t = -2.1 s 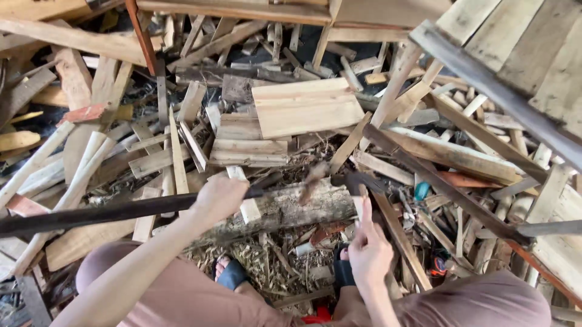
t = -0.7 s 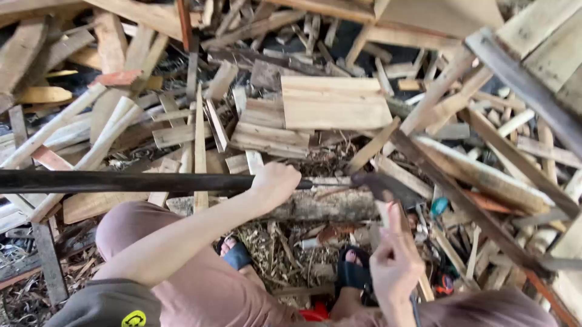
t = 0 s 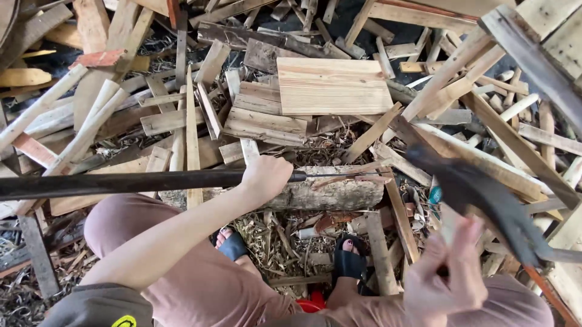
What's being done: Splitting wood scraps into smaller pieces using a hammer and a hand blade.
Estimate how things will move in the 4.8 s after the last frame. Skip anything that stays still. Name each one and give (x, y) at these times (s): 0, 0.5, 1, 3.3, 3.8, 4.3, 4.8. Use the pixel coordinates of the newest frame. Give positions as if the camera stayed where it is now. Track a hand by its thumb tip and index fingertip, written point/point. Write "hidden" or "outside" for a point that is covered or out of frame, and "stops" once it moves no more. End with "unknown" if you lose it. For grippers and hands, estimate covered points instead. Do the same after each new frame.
long-handled hooked blade: (182, 181) (188, 182) (189, 195) (227, 186) (255, 87) (153, 56) (337, 213)
claw hammer: (464, 200) (466, 192) (427, 192) hidden hidden hidden hidden
short brown wood slat: (347, 175) (351, 179) (347, 186) (360, 173) outside (321, 74) (317, 134)
left hand: (277, 174)/(273, 176) (281, 177)/(278, 179) (279, 182)/(276, 184) (282, 185)/(279, 173) (266, 86)/(259, 79) (191, 28)/(177, 45) (358, 209)/(356, 211)
right hand: (437, 234)/(466, 221) (437, 238)/(466, 218) (417, 236)/(426, 222) outside (520, 323)/(528, 320) (382, 311)/(430, 284) (404, 286)/(386, 279)

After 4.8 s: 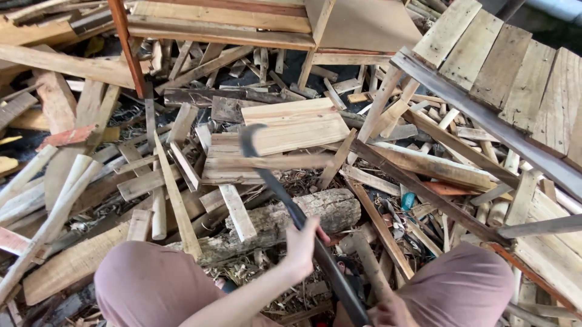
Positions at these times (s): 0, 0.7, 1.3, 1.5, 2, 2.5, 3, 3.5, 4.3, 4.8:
long-handled hooked blade: (305, 227) (328, 221) (314, 233) (324, 233) (344, 238) (343, 237) (329, 233) (330, 218) (331, 247) (328, 240)
short brown wood slat: (273, 162) (304, 155) (294, 163) (303, 165) (331, 170) (331, 175) (302, 173) (305, 153) (307, 184) (312, 175)
left hand: (319, 218)/(318, 220) (299, 203)/(264, 183) (270, 184)/(261, 180) (287, 200)/(279, 178) (292, 159)/(285, 148) (306, 188)/(288, 206) (344, 242)/(351, 252) (352, 231)/(348, 235) (353, 255)/(353, 258) (351, 254)/(347, 254)
right hand: (378, 281)/(362, 279) (334, 293)/(338, 287) (336, 301)/(328, 284) (333, 311)/(339, 292) (345, 300)/(350, 285) (341, 292)/(351, 282) (340, 288)/(350, 273) unknown

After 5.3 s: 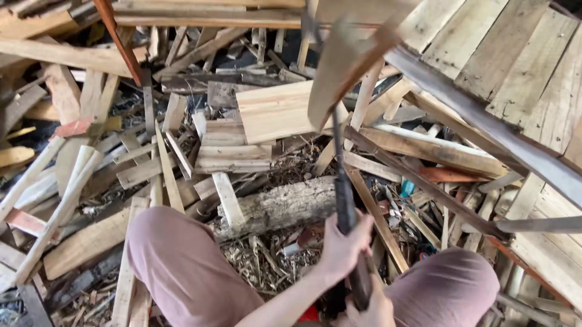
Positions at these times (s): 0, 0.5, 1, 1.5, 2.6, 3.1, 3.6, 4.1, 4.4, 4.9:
long-handled hooked blade: (344, 191) (352, 174) (326, 232) (320, 225) (315, 235) (342, 195) (336, 215) (327, 222) (346, 181) (322, 229)
short brown wood slat: (338, 73) (339, 61) (311, 158) (291, 143) (287, 160) (338, 93) (328, 132) (316, 150) (358, 50) (303, 151)
left hand: (372, 221)/(367, 226) (382, 204)/(371, 203) (339, 244)/(340, 248) (282, 120)/(261, 102) (287, 163)/(269, 163) (367, 209)/(361, 213) (356, 228)/(350, 224) (337, 229)/(336, 231) (372, 200)/(361, 204) (337, 239)/(335, 239)
right hand: (351, 303)/(372, 268) (352, 280)/(361, 262) (338, 312)/(342, 297) (331, 284)/(335, 276) (334, 308)/(346, 276) (350, 289)/(366, 258) (347, 299)/(362, 253) (338, 294)/(344, 284) (347, 279)/(361, 254) (333, 295)/(342, 287)

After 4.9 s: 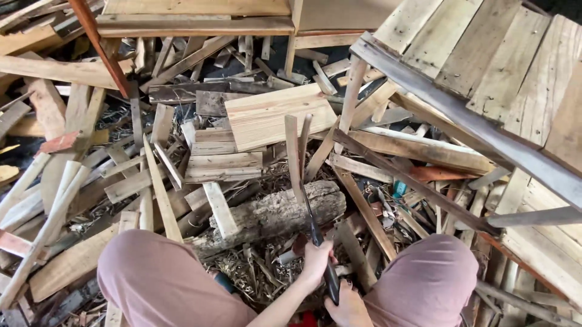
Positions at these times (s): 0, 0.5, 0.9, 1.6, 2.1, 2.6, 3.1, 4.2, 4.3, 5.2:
long-handled hooked blade: (316, 234) (312, 252) (309, 248) (330, 220) (330, 206) (322, 220) (309, 234) (309, 245) (308, 242) (302, 237)
short brown wood slat: (294, 156) (274, 173) (290, 167) (352, 124) (370, 100) (324, 117) (315, 160) (271, 168) (265, 166) (273, 172)
thin brown wood strip: hidden hidden hidden hidden hidden hidden hidden (290, 161) (286, 159) (302, 149)
left hand: (330, 244)/(329, 245) (286, 145)/(270, 149) (300, 163)/(291, 151) (223, 177)/(224, 167) (212, 188)/(209, 176) (216, 192)/(214, 182) (215, 186)/(217, 179) (274, 144)/(272, 152) (265, 146)/(265, 153) (267, 141)/(270, 147)
right hand: (329, 301)/(338, 292) (322, 297)/(333, 293) (317, 290)/(330, 285) (335, 256)/(348, 257) (336, 259)/(351, 256) (332, 266)/(344, 264) (322, 281)/(327, 279) (317, 281)/(324, 274) (318, 284)/(318, 276) (311, 277)/(316, 276)

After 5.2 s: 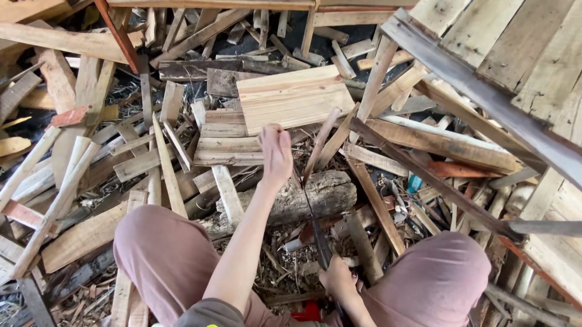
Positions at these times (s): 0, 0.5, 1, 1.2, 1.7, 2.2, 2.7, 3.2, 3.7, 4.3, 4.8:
long-handled hooked blade: (317, 233) (317, 219) (318, 232) (316, 227) (316, 233) (316, 233) (317, 244) (332, 232) (329, 205) (313, 210) (310, 208)
short brown wood slat: (289, 163) (291, 169) (281, 164) (266, 165) (270, 195) (268, 182) (270, 185) (275, 176) (280, 171) (271, 171) (266, 174)
left hand: (284, 130)/(286, 135) (288, 128)/(288, 130) (269, 126)/(267, 128) (234, 133)/(240, 131) (200, 126)/(210, 137) (226, 140)/(234, 152) (242, 152)/(254, 163) (260, 148)/(262, 143) (266, 150)/(265, 145) (260, 156)/(254, 148) (254, 166)/(246, 156)
right hand: (324, 271)/(329, 270) (323, 270)/(325, 266) (314, 271)/(305, 267) (317, 266)/(317, 266) (304, 260)/(343, 216) (320, 248)/(344, 224) (307, 218)/(314, 215) (316, 235)/(313, 224) (305, 225)/(312, 226) (298, 230)/(301, 227) (291, 224)/(295, 225)

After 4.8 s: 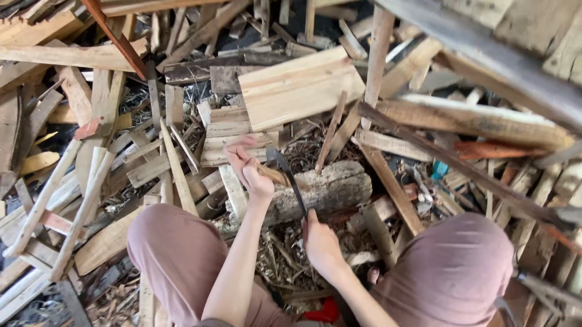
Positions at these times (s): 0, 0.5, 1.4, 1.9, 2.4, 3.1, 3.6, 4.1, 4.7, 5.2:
long-handled hooked blade: (304, 211) (311, 203) (308, 202) (315, 193) (315, 212) (306, 201) (304, 196) (308, 197) (304, 213) (309, 212)
short brown wood slat: (270, 174) (274, 175) (280, 173) (278, 174) (266, 177) (274, 183) (276, 172) (282, 169) (277, 172) (284, 169)
left hand: (258, 167)/(248, 157) (250, 160)/(244, 154) (257, 157)/(251, 132) (251, 147)/(241, 135) (225, 145)/(222, 143) (236, 155)/(250, 165) (231, 131)/(243, 135) (244, 116)/(258, 123) (241, 123)/(251, 126) (253, 113)/(262, 116)
right hand: (305, 223)/(311, 224) (303, 219)/(312, 210) (305, 214)/(313, 205) (308, 208)/(313, 197) (316, 227)/(318, 216) (302, 218)/(306, 209) (307, 211)/(309, 206) (310, 214)/(313, 207) (308, 225)/(311, 217) (304, 223)/(311, 218)

